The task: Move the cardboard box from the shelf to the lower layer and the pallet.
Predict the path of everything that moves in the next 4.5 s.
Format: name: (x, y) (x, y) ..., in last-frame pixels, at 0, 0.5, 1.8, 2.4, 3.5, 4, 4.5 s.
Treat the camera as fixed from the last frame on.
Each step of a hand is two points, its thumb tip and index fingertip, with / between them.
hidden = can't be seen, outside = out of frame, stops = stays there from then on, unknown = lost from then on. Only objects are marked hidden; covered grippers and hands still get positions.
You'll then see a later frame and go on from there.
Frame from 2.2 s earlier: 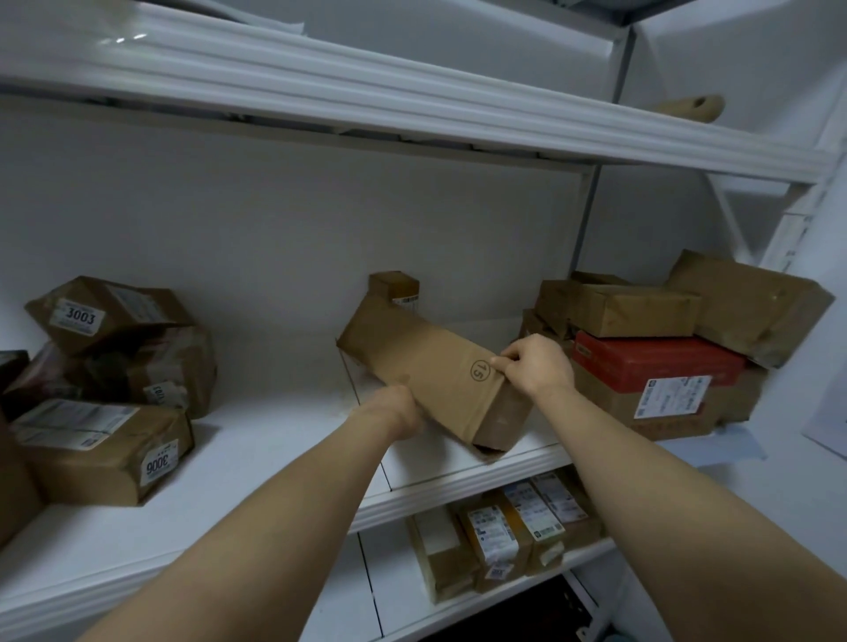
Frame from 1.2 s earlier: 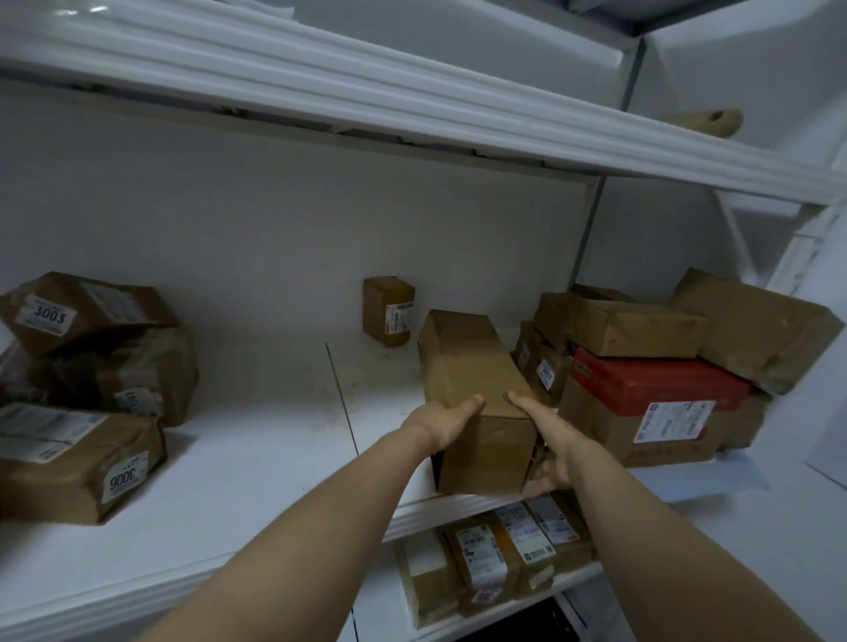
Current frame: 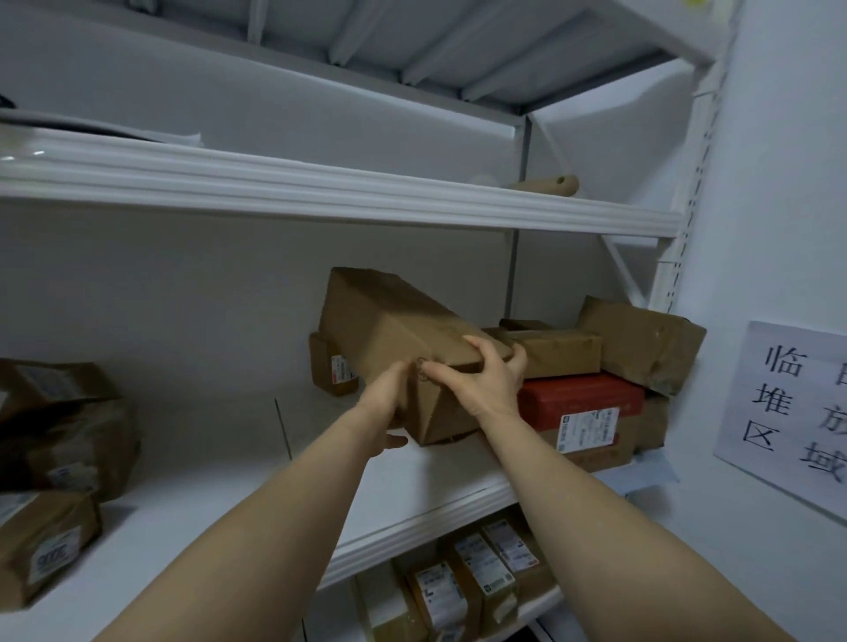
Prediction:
long cardboard box marked 15: (410, 347) (488, 313) (574, 296) (566, 292) (598, 280) stops
left hand: (413, 360)/(404, 383) (489, 309)/(476, 336) (572, 302)/(574, 308) (575, 309)/(596, 318) (374, 391)/(376, 406) (306, 406)/(308, 417) (304, 401)/(307, 395)
right hand: (421, 363)/(459, 338) (494, 331)/(536, 295) (584, 283)/(625, 262) (589, 296)/(661, 271) (402, 406)/(409, 388) (340, 416)/(357, 404) (330, 402)/(354, 391)

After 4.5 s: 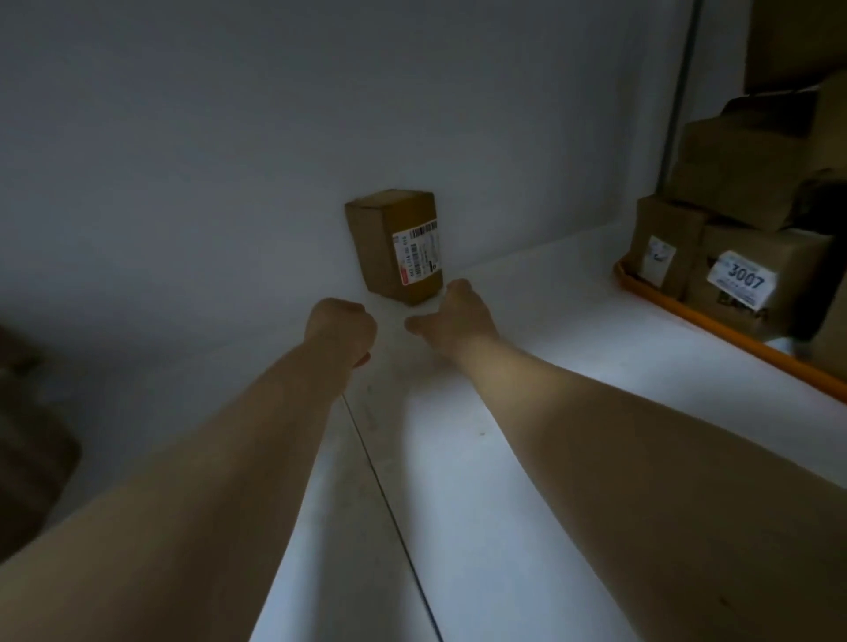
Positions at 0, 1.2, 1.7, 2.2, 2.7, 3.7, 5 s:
small cardboard box with yellow tape: (394, 245) (407, 246) (470, 287) (684, 584) hidden hidden hidden
left hand: (363, 324)/(365, 312) (366, 307)/(366, 307) (400, 353)/(392, 354) (421, 604)/(492, 570) unknown
right hand: (411, 319)/(448, 292) (398, 292)/(455, 262) (467, 374)/(493, 331) outside/(732, 474) outside unknown

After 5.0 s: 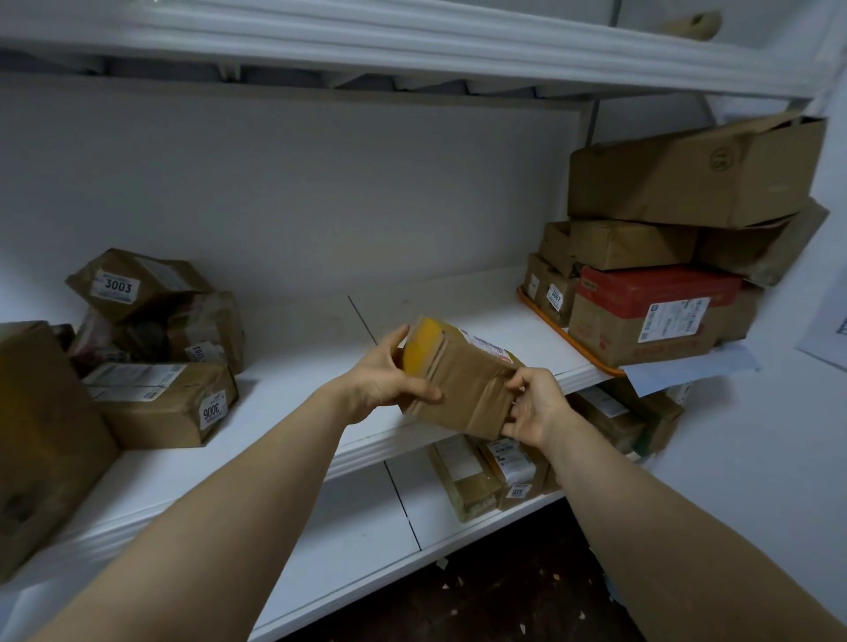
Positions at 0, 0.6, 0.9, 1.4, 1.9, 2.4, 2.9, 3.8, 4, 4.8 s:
small cardboard box with yellow tape: (459, 377) (530, 390) (550, 382) (535, 411) (530, 401) (521, 388) (531, 383) (622, 488) (629, 520) (489, 531)
left hand: (440, 400)/(415, 331) (503, 444)/(488, 351) (481, 377)/(501, 353) (508, 420)/(481, 343) (529, 384)/(489, 390) (536, 371)/(482, 367) (554, 373)/(500, 363) (629, 506)/(623, 461) (624, 513)/(615, 484) (487, 551)/(483, 551)
right hand: (506, 389)/(493, 379) (562, 366)/(546, 388) (571, 384)/(568, 379) (578, 402)/(550, 403) (547, 451)/(568, 387) (535, 439)/(562, 373) (543, 434)/(571, 368) (649, 507)/(644, 469) (659, 520)/(654, 497) (512, 549)/(511, 536)

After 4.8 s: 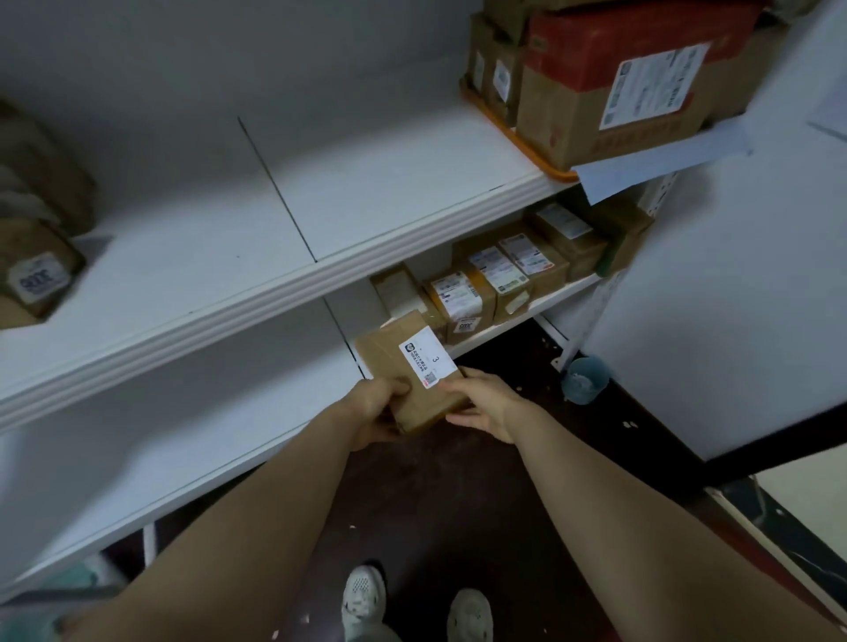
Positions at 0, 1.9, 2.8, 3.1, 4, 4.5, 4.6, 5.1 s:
small cardboard box with yellow tape: (409, 371) (358, 345) stops
cardboard box labeled 3006: (37, 269) (37, 269) (37, 269) (75, 261) (147, 252) (210, 231) (204, 234) (212, 247)
left hand: (408, 389)/(407, 388) (375, 348)/(381, 353) outside outside outside (43, 222)/outside (22, 204)/outside outside
right hand: (434, 385)/(439, 371) (380, 317)/(380, 319) outside/(10, 238) outside (84, 271)/(126, 192) (165, 289)/(160, 170) (155, 283)/(158, 184) (156, 284)/(194, 210)

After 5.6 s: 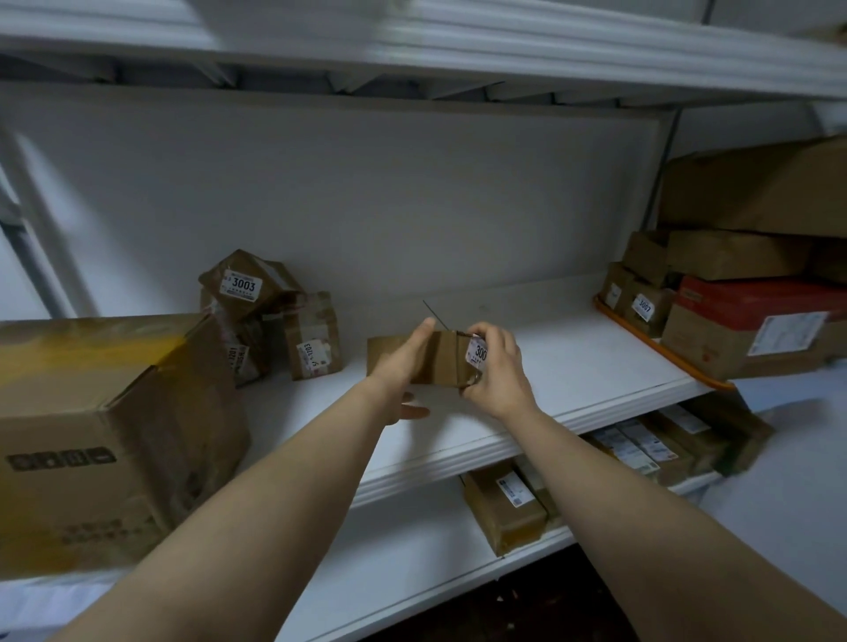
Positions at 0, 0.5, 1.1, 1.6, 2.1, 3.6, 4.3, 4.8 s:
cardboard box labeled 3006: (426, 359) (443, 349) (483, 326) (533, 301) (633, 269) (728, 292) (738, 280) (738, 275)
left hand: (437, 320)/(421, 353) (452, 354)/(453, 357) (502, 349)/(490, 348) (568, 315)/(555, 325) (660, 282)/(632, 291) (768, 232)/(746, 268) (771, 221)/(755, 260) (768, 219)/(744, 260)
right hand: (462, 384)/(470, 330) (497, 343)/(495, 351) (524, 327)/(515, 348) (591, 316)/(589, 327) (711, 283)/(734, 275) outside outside outside

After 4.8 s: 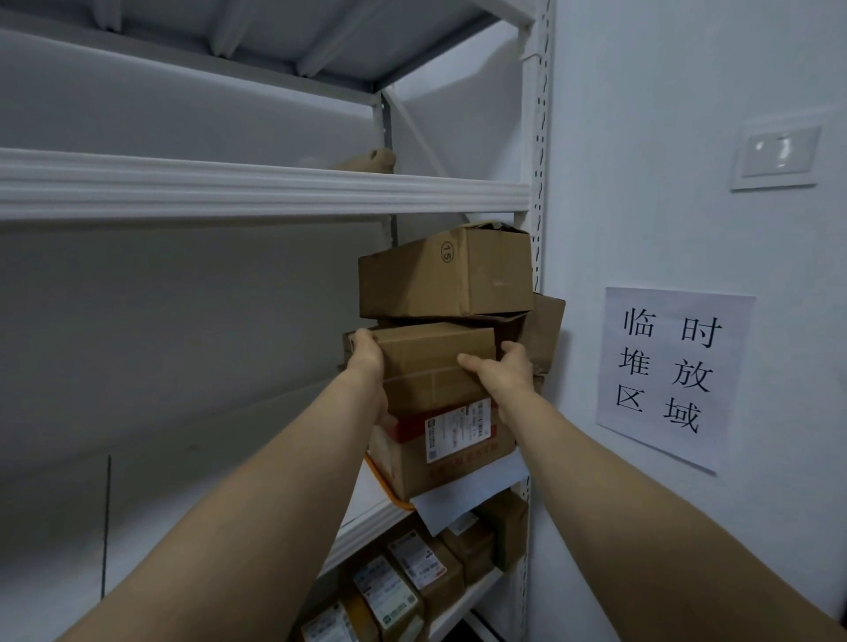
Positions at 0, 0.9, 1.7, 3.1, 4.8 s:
cardboard box labeled 3006: (431, 367) (435, 361) (437, 357) (413, 359) hidden
left hand: (370, 330)/(380, 369) (425, 365)/(382, 363) (431, 373)/(379, 357) (394, 357)/(344, 372) unknown
right hand: (457, 353)/(500, 343) (469, 358)/(505, 337) (462, 306)/(456, 204) (402, 330)/(384, 277) outside

